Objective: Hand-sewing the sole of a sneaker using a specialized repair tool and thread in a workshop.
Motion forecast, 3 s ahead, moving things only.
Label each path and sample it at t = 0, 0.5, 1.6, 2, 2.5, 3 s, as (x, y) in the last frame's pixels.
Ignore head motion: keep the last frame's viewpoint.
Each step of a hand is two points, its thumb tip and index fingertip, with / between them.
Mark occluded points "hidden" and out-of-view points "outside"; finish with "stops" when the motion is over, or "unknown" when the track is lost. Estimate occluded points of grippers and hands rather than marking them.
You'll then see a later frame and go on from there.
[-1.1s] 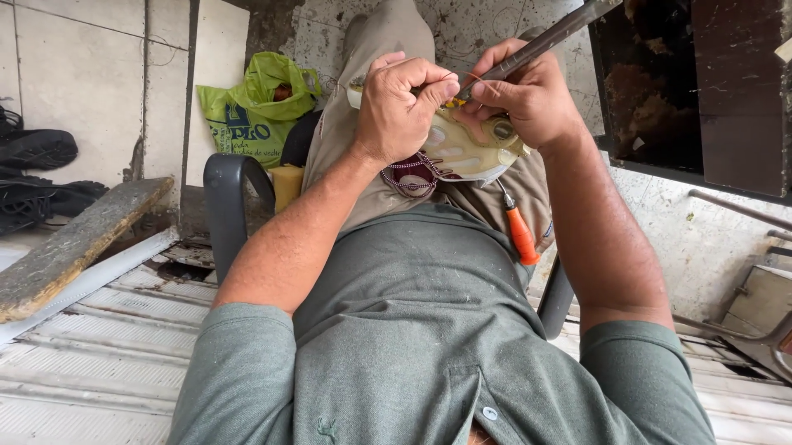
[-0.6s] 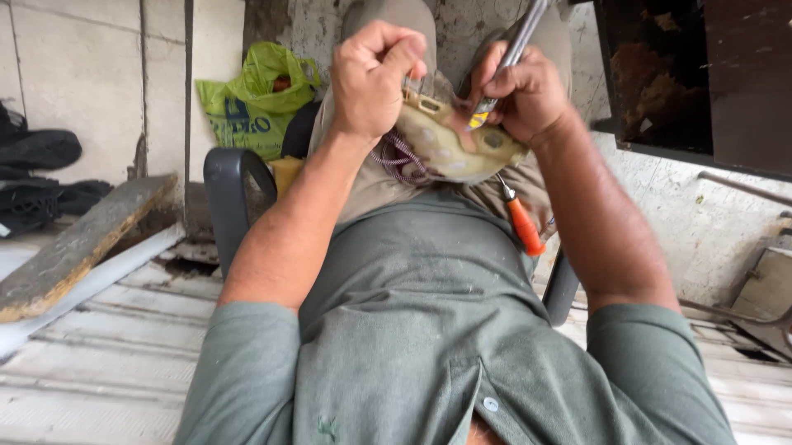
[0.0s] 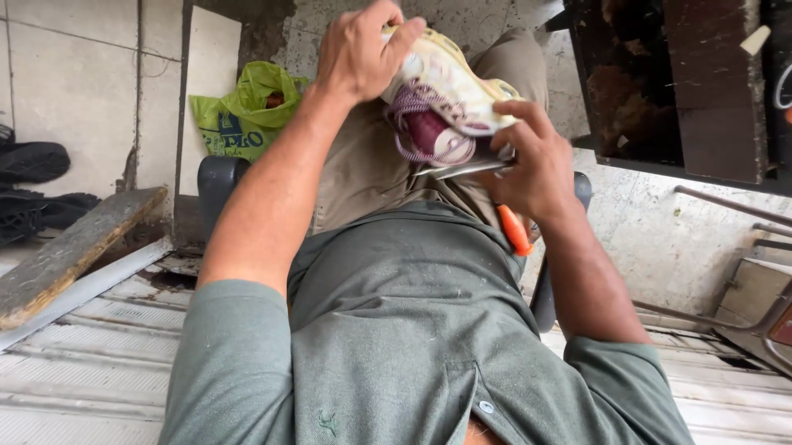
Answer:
white sneaker with purple laces: (443, 94) (458, 123) (451, 117) (448, 116) (448, 117) (457, 119)
long flat metal knife: (468, 169) (524, 111) (541, 158) (505, 149) (494, 145) (522, 131)
left hand: (416, 29)/(395, 40) (457, 62)/(442, 43) (462, 154)/(429, 120) (462, 154)/(421, 130) (464, 153)/(420, 132) (446, 136)/(405, 138)
right hand: (484, 146)/(505, 139) (493, 141)/(512, 139) (504, 135)/(488, 137) (487, 131)/(483, 130) (479, 128)/(474, 133) (493, 132)/(492, 132)

